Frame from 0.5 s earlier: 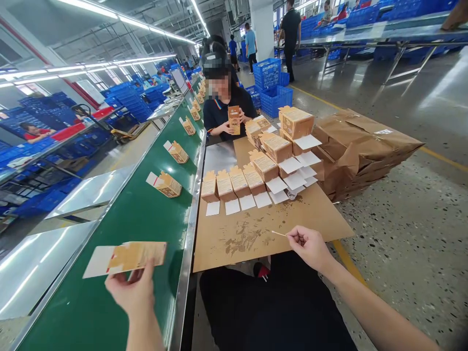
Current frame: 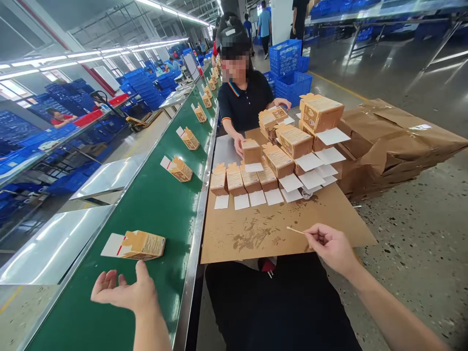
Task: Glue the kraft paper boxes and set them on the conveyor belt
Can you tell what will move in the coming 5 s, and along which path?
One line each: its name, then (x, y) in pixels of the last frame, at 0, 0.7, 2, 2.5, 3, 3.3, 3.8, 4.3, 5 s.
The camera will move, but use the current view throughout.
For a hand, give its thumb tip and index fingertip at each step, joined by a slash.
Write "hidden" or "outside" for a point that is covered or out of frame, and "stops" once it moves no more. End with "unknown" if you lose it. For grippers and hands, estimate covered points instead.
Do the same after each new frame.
cotton glue swab: (296, 231) (323, 230) (291, 220) (257, 246) (281, 254) (281, 253) (292, 241) (294, 230) (310, 193)
kraft paper box: (219, 179) hidden (242, 220) (243, 221) (247, 225) (242, 225) (157, 238) (189, 182) (189, 182)
kraft paper box: hidden hidden hidden (219, 176) (219, 176) (219, 176) (219, 176) (219, 174) (228, 218)
right hand: (301, 233)/(304, 241) (332, 234)/(331, 240) (299, 225)/(299, 232) (266, 252)/(268, 260) (291, 262)/(294, 272) (292, 260)/(293, 270) (300, 246)/(303, 256) (300, 233)/(302, 241) (316, 194)/(319, 200)

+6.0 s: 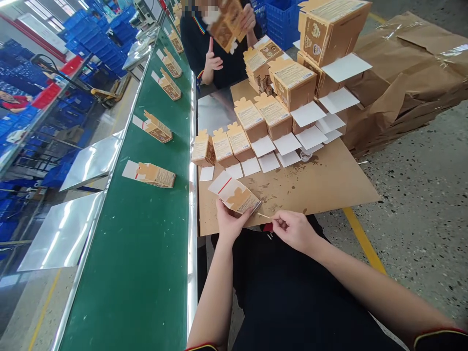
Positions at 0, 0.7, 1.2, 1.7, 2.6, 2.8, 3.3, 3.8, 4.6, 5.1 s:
cotton glue swab: (265, 216) (285, 214) (300, 200) (314, 196) (311, 155) (295, 179) (255, 212) (271, 217) (283, 217) (290, 212)
kraft paper box: (238, 195) (224, 199) (144, 220) (140, 186) stops
kraft paper box: (203, 149) (203, 149) (203, 149) (204, 149) (218, 193) (218, 191) (224, 191) (232, 195) (173, 212) (144, 208)
left hand: (253, 207)/(230, 196) (238, 208)/(216, 201) (171, 223)/(137, 232) (197, 151)/(195, 155) (243, 203)/(231, 191) (242, 201)/(229, 191) (243, 202)/(230, 192) (249, 207)/(230, 195) (204, 207)/(176, 206) (152, 224)/(131, 231)
right hand: (274, 222)/(276, 229) (294, 218)/(296, 225) (307, 204)/(310, 210) (319, 199)/(322, 204) (319, 156)/(324, 160) (304, 184)/(302, 189) (263, 215)/(265, 223) (283, 223)/(284, 230) (291, 222)/(293, 229) (297, 216)/(299, 223)

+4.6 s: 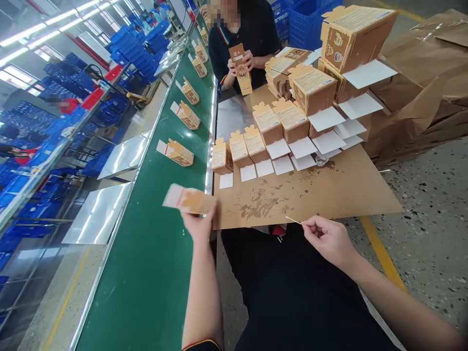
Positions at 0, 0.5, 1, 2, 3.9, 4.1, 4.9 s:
cotton glue swab: (294, 220) (301, 216) (299, 214) (262, 213) (326, 162) (325, 159) (274, 210)
kraft paper box: (194, 202) (193, 112) stops
kraft paper box: (222, 157) (222, 157) (224, 168) (231, 196) (184, 152) stops
kraft paper box: (239, 149) (239, 149) (239, 149) (239, 149) (239, 149) (239, 156) (239, 191)
left hand: (217, 203)/(193, 200) (170, 214)/(153, 218) unknown
right hand: (302, 226)/(304, 233) (309, 220)/(310, 228) (309, 217)/(309, 226) (268, 217)/(271, 223) (318, 162)/(338, 169) (319, 160)/(338, 168) (282, 215)/(282, 224)

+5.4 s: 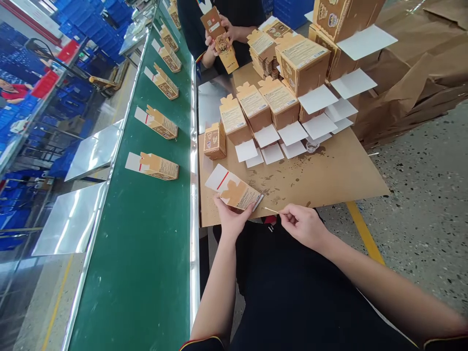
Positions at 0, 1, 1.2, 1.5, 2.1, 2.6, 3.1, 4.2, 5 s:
cotton glue swab: (272, 211) (284, 207) (287, 205) (294, 200) (328, 162) (316, 148) (256, 206) (271, 219) (291, 204)
kraft paper box: (237, 191) (147, 212) (157, 98) stops
kraft paper box: hidden (194, 99) (194, 99) (194, 99) (181, 150) (207, 189) (217, 190) (231, 200) (152, 155)
left hand: (255, 202)/(228, 195) (175, 209)/(142, 220) (169, 215)/(135, 228) (163, 158)/(152, 159) (184, 151)/(176, 153) (224, 196)/(208, 181) (235, 196)/(219, 186) (246, 202)/(222, 196) (152, 229)/(123, 244)
right hand: (283, 216)/(284, 223) (291, 210)/(296, 220) (294, 208)/(298, 217) (301, 203)/(303, 211) (333, 168)/(336, 175) (318, 145)/(328, 151) (266, 210)/(267, 218) (281, 223)/(285, 230) (297, 204)/(301, 215)

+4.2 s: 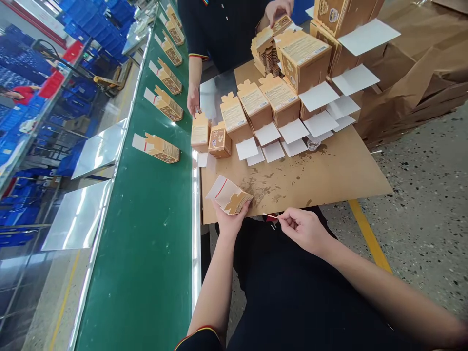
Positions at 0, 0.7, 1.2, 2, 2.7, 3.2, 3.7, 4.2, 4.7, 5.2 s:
cotton glue swab: (271, 216) (292, 202) (292, 202) (267, 194) (280, 200) (284, 204) (303, 196) (317, 192) (320, 176) (320, 145)
kraft paper box: (231, 197) (154, 153) stops
kraft paper box: (200, 133) (200, 133) (193, 134) (232, 184) (245, 184) (247, 185) (145, 212) (152, 173) stops
kraft paper box: hidden hidden hidden hidden (200, 135) (200, 135) (200, 135) (200, 135) (197, 134) (186, 199)
left hand: (247, 200)/(224, 194) (156, 226)/(127, 240) (204, 140)/(201, 146) (241, 187)/(225, 179) (256, 192)/(229, 183) (260, 192)/(235, 188) (174, 207)/(145, 213) (166, 206)/(151, 210) (199, 140)/(197, 144) (203, 204)/(194, 187)
right hand: (281, 221)/(286, 228) (297, 202)/(302, 213) (300, 203)/(303, 213) (272, 197)/(273, 204) (286, 205)/(289, 211) (292, 209)/(295, 216) (310, 197)/(313, 203) (325, 191)/(326, 195) (332, 173)/(329, 179) (322, 144)/(327, 153)

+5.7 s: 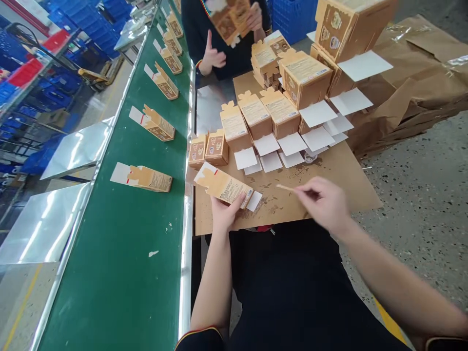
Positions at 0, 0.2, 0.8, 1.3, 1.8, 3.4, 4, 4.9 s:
cotton glue swab: (287, 188) (265, 202) (269, 209) (285, 210) (309, 203) (315, 156) (285, 191) (273, 213)
kraft paper box: (225, 186) (230, 188) (240, 192) (246, 193) (169, 217) (140, 193) stops
kraft paper box: (197, 150) (197, 150) (197, 150) (197, 150) (197, 150) (195, 190) (210, 203) (235, 202)
left hand: (244, 195)/(229, 186) (246, 195)/(228, 186) (254, 199)/(229, 187) (255, 200)/(229, 192) (204, 204)/(168, 202) (190, 182)/(192, 182) (221, 203)/(207, 186) (249, 205)/(219, 198)
right hand: (296, 189)/(296, 195) (270, 203)/(269, 211) (277, 212)/(277, 220) (294, 213)/(295, 221) (317, 209)/(318, 215) (320, 157)/(326, 163) (296, 194)/(295, 201) (283, 216)/(284, 226)

